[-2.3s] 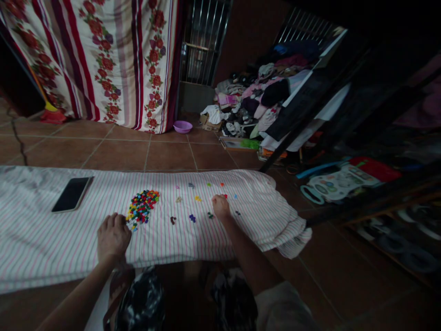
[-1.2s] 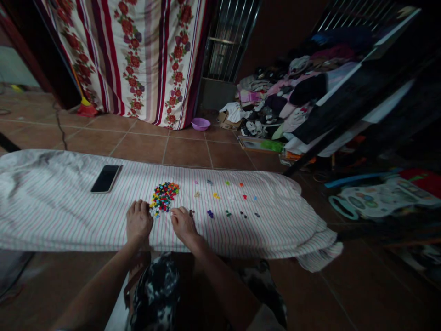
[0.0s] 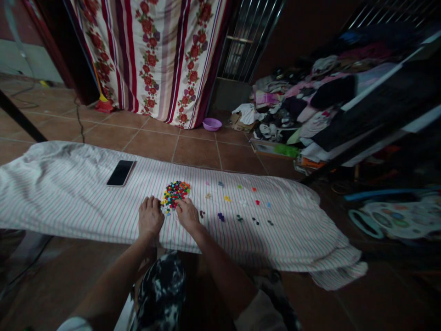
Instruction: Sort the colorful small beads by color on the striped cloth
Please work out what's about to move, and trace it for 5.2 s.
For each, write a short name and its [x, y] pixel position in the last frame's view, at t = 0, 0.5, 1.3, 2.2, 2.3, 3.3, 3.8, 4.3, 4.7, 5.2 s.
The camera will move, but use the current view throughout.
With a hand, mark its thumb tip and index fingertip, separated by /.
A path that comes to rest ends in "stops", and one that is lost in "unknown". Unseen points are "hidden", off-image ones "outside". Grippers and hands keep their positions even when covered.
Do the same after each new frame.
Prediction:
black bead: hidden hidden [172, 190] [202, 213] [218, 216] [254, 220] [252, 220] hidden hidden hidden
right hand: [178, 207]/[175, 203] [181, 196]/[177, 194] [173, 191]/[171, 191] [207, 216]/[204, 214] [220, 219]/[216, 217] [256, 224]/[253, 219] [253, 222]/[250, 219] [255, 215]/[250, 212] [213, 202]/[206, 199] [185, 192]/[180, 190]

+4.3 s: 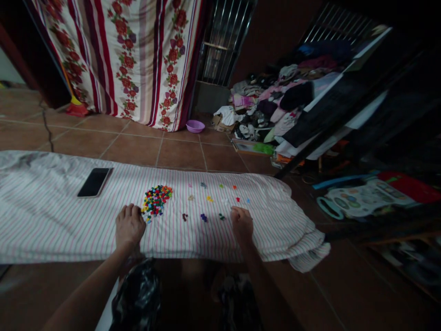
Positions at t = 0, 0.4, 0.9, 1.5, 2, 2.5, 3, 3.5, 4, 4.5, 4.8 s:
light gray bead: hidden hidden hidden [162, 190] [166, 191] [201, 183] [206, 183] [205, 185] hidden hidden hidden
right hand: [235, 212]/[231, 209] [195, 203]/[188, 201] [167, 195]/[162, 194] [166, 192]/[162, 193] [169, 192]/[165, 191] [202, 185]/[199, 183] [209, 184]/[205, 184] [209, 183]/[206, 181] [175, 188]/[171, 188] [161, 193]/[158, 193] [160, 194]/[157, 194]

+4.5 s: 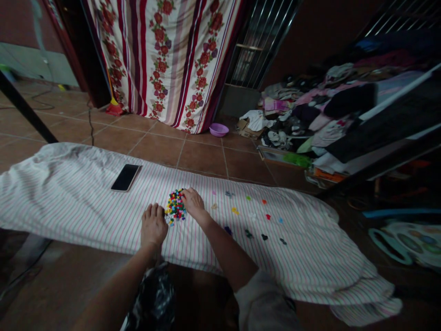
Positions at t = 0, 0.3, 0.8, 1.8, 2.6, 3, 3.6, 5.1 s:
light gray bead: hidden [182, 194] [195, 191] [232, 193] [229, 192] hidden hidden hidden
right hand: [184, 197]/[181, 196] [183, 197]/[180, 198] [195, 193]/[193, 192] [234, 194]/[229, 192] [232, 190]/[227, 188] [198, 195]/[192, 195] [187, 204]/[182, 203] [183, 200]/[180, 199]

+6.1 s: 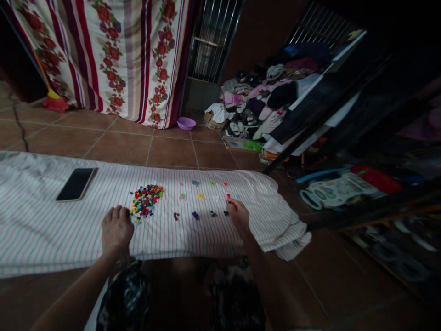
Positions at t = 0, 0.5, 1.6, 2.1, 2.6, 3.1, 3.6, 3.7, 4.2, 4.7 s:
dark gray bead: hidden hidden hidden hidden hidden [150, 195] [149, 196] [149, 196] [158, 199] [193, 206]
right hand: [231, 206]/[226, 202] [230, 212]/[225, 209] [219, 206]/[215, 204] [157, 201]/[154, 202] [151, 199]/[150, 198] [151, 197]/[148, 198] [146, 196]/[147, 194] [148, 196]/[148, 195] [158, 201]/[157, 199] [193, 207]/[189, 205]

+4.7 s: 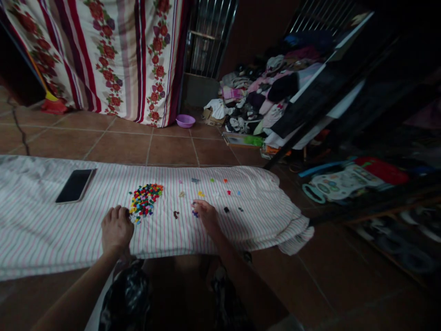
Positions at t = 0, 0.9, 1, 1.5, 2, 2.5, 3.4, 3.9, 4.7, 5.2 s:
dark gray bead: [193, 204] [241, 208] [241, 209] [242, 208] hidden hidden hidden hidden hidden hidden
right hand: [193, 205]/[189, 203] [245, 210]/[241, 208] [245, 210]/[241, 208] [246, 211]/[242, 207] [239, 205]/[239, 202] [172, 204]/[168, 205] [162, 190]/[159, 190] [159, 192]/[157, 192] [157, 191]/[157, 190] [160, 192]/[160, 192]

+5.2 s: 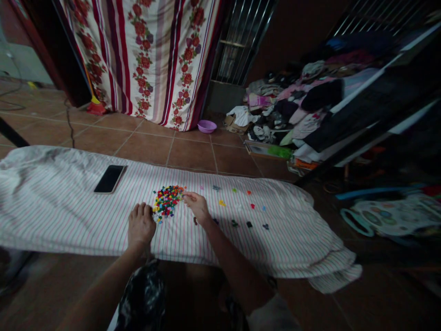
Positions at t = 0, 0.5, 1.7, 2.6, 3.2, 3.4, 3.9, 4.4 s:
dark gray bead: [183, 196] [242, 211] [267, 228] hidden hidden hidden hidden hidden
right hand: [182, 196]/[182, 196] [243, 212]/[243, 211] [274, 233]/[268, 228] [262, 219]/[260, 216] [186, 199]/[182, 197] [182, 195]/[179, 194] stops

